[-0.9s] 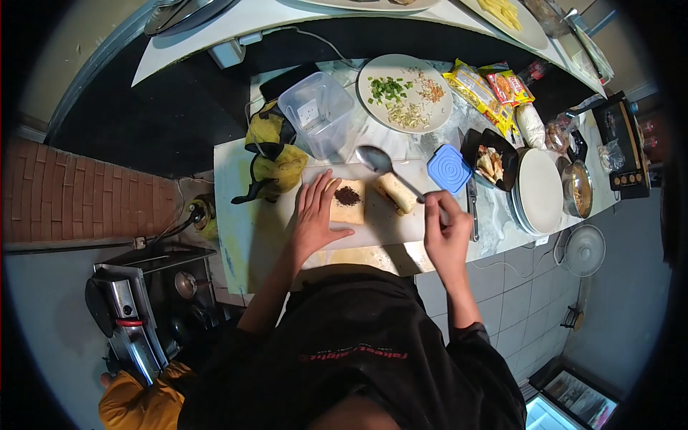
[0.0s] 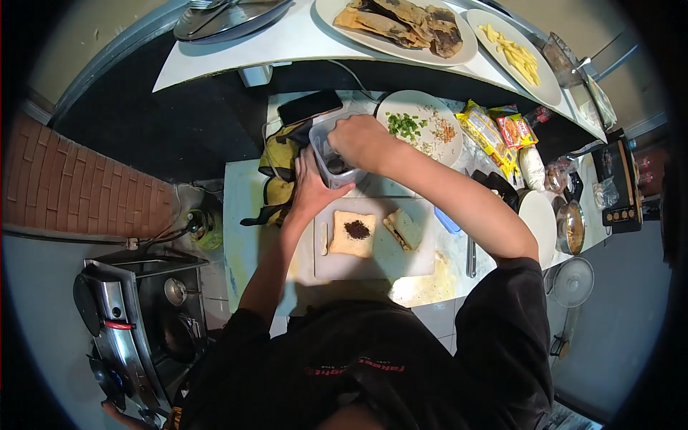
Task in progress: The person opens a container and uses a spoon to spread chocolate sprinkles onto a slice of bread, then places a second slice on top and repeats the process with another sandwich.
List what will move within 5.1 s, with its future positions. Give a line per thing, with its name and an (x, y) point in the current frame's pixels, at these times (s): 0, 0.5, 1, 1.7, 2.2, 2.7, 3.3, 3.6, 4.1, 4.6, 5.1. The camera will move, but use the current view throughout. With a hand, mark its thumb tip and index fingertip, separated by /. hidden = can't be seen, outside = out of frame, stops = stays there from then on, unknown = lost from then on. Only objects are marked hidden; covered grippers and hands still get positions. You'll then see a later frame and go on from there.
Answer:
metal spoon: (339, 163) (348, 178) (358, 195) (389, 216) (386, 214) (410, 208) (382, 244) (380, 247) (382, 244) (375, 247) (381, 239)
clear plastic container: (339, 148) (348, 179) (356, 192) (365, 193) (363, 195) (353, 174) (333, 148) stops
left hand: (351, 183)/(318, 138) (350, 191)/(319, 152) (352, 198)/(325, 161) (353, 201)/(329, 163) (353, 202)/(328, 165) (355, 194)/(321, 155) (351, 182)/(311, 146) (346, 183)/(304, 149) (325, 223)/(317, 208) (333, 239)/(331, 224) (335, 240)/(333, 227)
right hand: (345, 144)/(346, 146) (357, 186)/(356, 187) (374, 195)/(373, 195) (419, 216)/(411, 223) (417, 216)/(408, 222) (448, 217)/(434, 225) (412, 250)/(404, 255) (405, 260)/(404, 263) (405, 262)/(404, 262) (403, 257)/(400, 265) (404, 251)/(401, 257)

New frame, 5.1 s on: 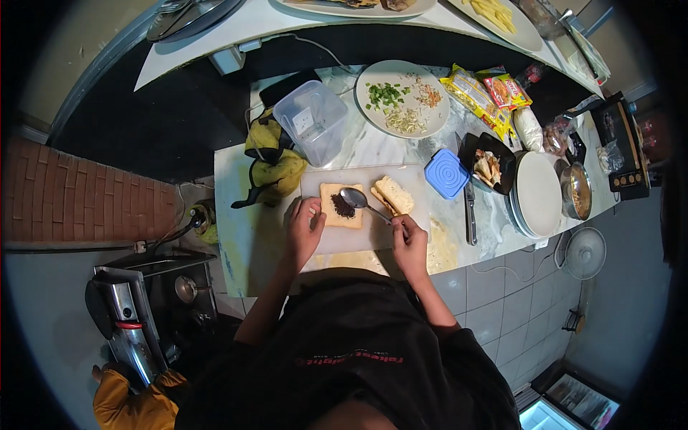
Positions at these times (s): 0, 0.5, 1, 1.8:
metal spoon: (369, 207) (363, 208) (362, 211) (314, 116)
right hand: (393, 218)/(391, 226) (392, 217)/(391, 222) (390, 218)/(389, 226) (346, 107)/(339, 103)

